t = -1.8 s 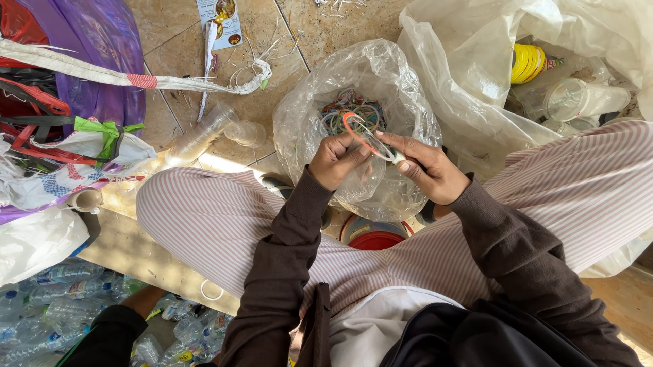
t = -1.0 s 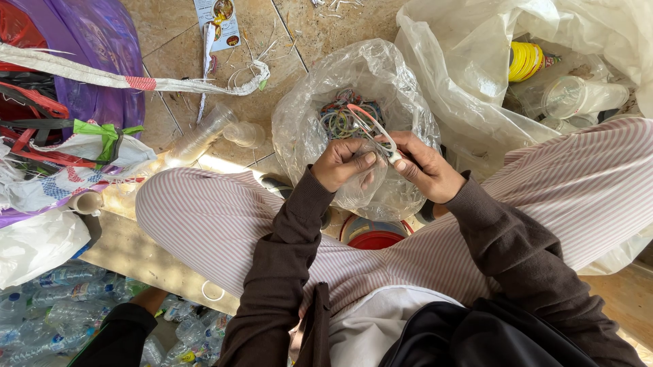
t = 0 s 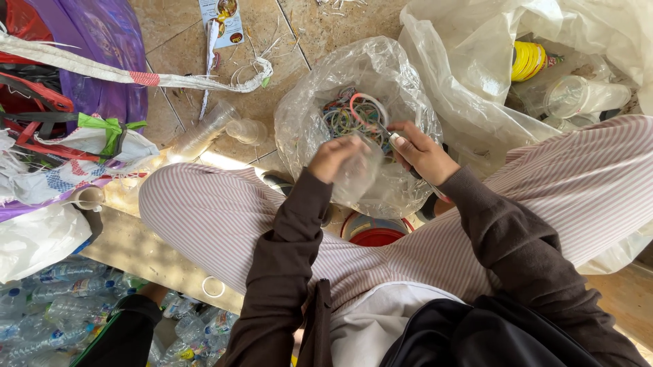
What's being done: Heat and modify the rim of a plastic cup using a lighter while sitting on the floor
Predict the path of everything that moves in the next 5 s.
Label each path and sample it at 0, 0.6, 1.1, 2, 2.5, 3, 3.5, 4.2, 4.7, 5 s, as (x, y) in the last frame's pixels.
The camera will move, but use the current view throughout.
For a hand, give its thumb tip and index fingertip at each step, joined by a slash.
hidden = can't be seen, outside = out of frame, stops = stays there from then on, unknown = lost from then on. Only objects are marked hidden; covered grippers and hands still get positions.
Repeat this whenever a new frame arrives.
red and white utility knife: (398, 142) (407, 139) (409, 155) (434, 137) (426, 134) (337, 161) (317, 254) (587, 42) (618, 61) (594, 33)
clear plastic cup: (357, 169) (368, 152) (374, 151) (221, 120) (216, 111) hidden hidden hidden hidden hidden
clear plastic cup with white rim: (585, 98) (585, 98) (585, 98) (585, 98) (585, 98) (585, 98) (585, 98) (585, 98) (576, 73) (571, 58)
left hand: (354, 142)/(363, 145) (377, 173)/(362, 139) (365, 144)/(367, 152) (221, 122)/(200, 107) (235, 129)/(215, 112) (219, 73)/(187, 69) (209, 88)/(218, 81) (317, 107)/(321, 98) (341, 106)/(337, 100) (343, 110)/(339, 102)
right hand: (400, 139)/(388, 130) (379, 155)/(392, 151) (390, 176)/(392, 172) (409, 137)/(408, 117) (403, 136)/(402, 120) (315, 169)/(315, 156) (327, 287)/(311, 280) (570, 60)/(592, 52) (598, 45)/(598, 41) (602, 46)/(601, 37)

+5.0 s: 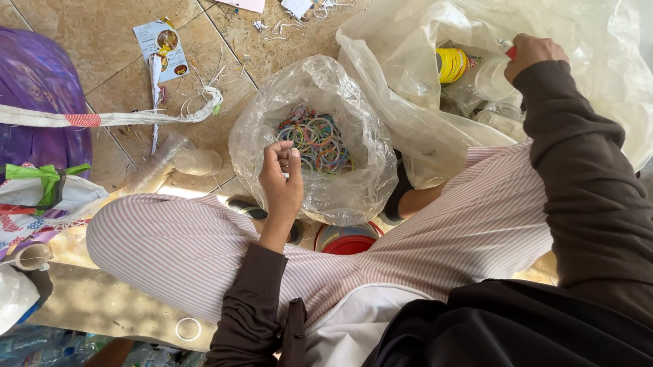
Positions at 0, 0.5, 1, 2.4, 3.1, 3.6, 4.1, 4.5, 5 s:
red and white utility knife: (512, 53) (411, 104) (382, 138) (361, 157) (354, 157) (352, 155) (351, 158) (347, 161) (342, 162)
clear plastic cup with white rim: (497, 79) (373, 139) (339, 158) (310, 168) (319, 171) (319, 169) (318, 173) (315, 167) (313, 162)
left hand: (298, 153)/(293, 145) (369, 188)/(336, 134) (364, 181)/(326, 131) (311, 142)/(284, 128) (311, 145)/(311, 158) (318, 148)/(316, 160) (312, 149)/(313, 157) (322, 153)/(319, 162) (322, 153)/(319, 159)
right hand: (522, 63)/(519, 56) (395, 122)/(395, 118) (360, 155)/(361, 144) (358, 154)/(354, 154) (350, 159)/(350, 154) (347, 159)/(351, 151) (346, 162)/(349, 152) (344, 164)/(348, 153) (336, 168)/(348, 155)

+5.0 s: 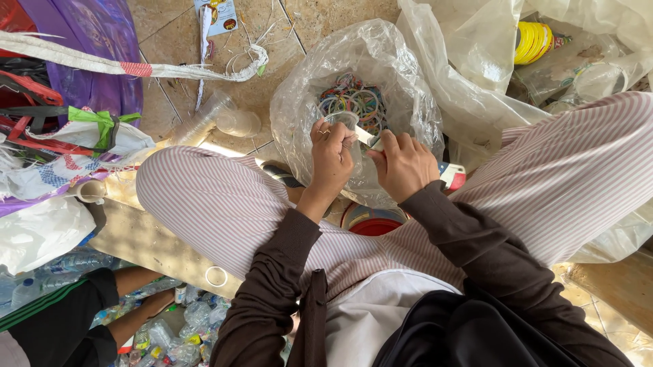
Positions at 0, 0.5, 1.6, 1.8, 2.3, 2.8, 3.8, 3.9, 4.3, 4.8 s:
clear plastic cup with white rim: (346, 142) (353, 140) (356, 155) (357, 154) (360, 152) (353, 161) (352, 158) (350, 157) (348, 155) (342, 137)
left hand: (357, 132)/(352, 139) (347, 126)/(346, 123) (346, 138)/(351, 142) (347, 135)/(351, 141) (350, 131)/(350, 129) (344, 129)/(350, 136) (346, 134)/(353, 142) stops
right hand: (369, 150)/(383, 137) (374, 143)/(380, 130) (371, 153)/(389, 144) (371, 150)/(388, 147) (378, 148)/(388, 139) (383, 146)/(371, 125) (381, 146)/(361, 127) (380, 145)/(359, 126) (379, 150)/(360, 136) (368, 155)/(375, 140)

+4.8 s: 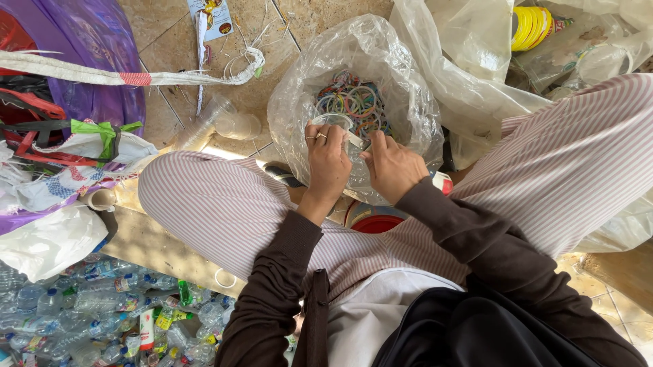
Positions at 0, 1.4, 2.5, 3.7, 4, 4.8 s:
red and white utility knife: (365, 146) (373, 144) (370, 144) (369, 140) (369, 135) (372, 130)
clear plastic cup with white rim: (337, 136) (348, 140) (340, 117) (336, 118) (340, 119) (340, 126)
left hand: (343, 133)/(346, 143) (358, 143)/(353, 143) (349, 135)/(353, 140) (348, 137)/(357, 146) (354, 136)/(359, 147) (362, 140)/(360, 147)

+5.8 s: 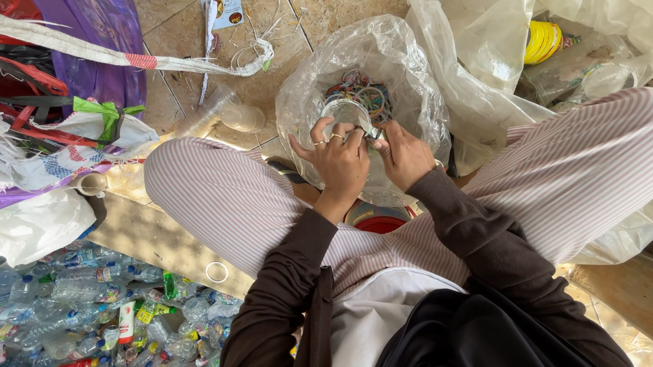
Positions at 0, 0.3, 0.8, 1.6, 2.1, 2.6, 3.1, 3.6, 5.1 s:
red and white utility knife: (375, 134) (375, 135) (386, 130) (390, 129) (380, 133) stops
clear plastic cup with white rim: (345, 121) (346, 125) (347, 125) (362, 137) (355, 130) (349, 119) (348, 120) (349, 125) (350, 129)
left hand: (359, 132)/(363, 134) (353, 132)/(365, 141) (345, 140)/(359, 145) (379, 153)/(369, 144) (368, 140)/(367, 132) (360, 137)/(362, 137) (355, 138)/(365, 137) (358, 135)/(358, 130) (362, 130)/(363, 137)
right hand: (376, 139)/(381, 130) (374, 141)/(378, 131) (385, 138)/(392, 126) (386, 135)/(394, 121) (382, 140)/(382, 126) (373, 146)/(379, 122) (377, 141)/(385, 117) (380, 137)/(385, 120) (378, 132)/(381, 124)

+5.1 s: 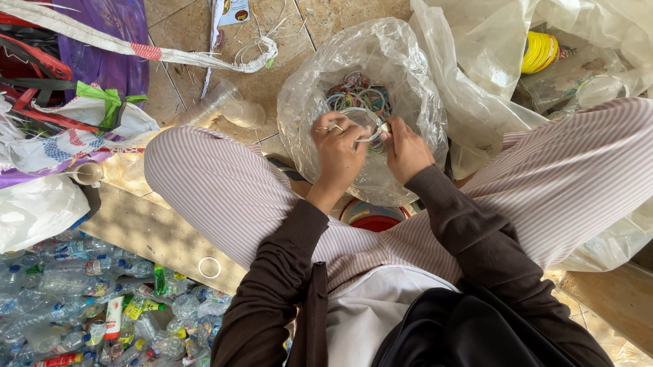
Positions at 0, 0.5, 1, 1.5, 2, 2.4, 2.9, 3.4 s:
clear plastic cup with white rim: (357, 126) (359, 121) (347, 112) (349, 111) (351, 111) (354, 118) (343, 114) (353, 116)
left hand: (368, 128)/(369, 135) (372, 137)/(366, 126) (358, 124)/(361, 125) (356, 124)/(363, 126) (359, 125)/(365, 130) (364, 129)/(369, 135) (357, 123)/(357, 124) (369, 128)/(368, 137)

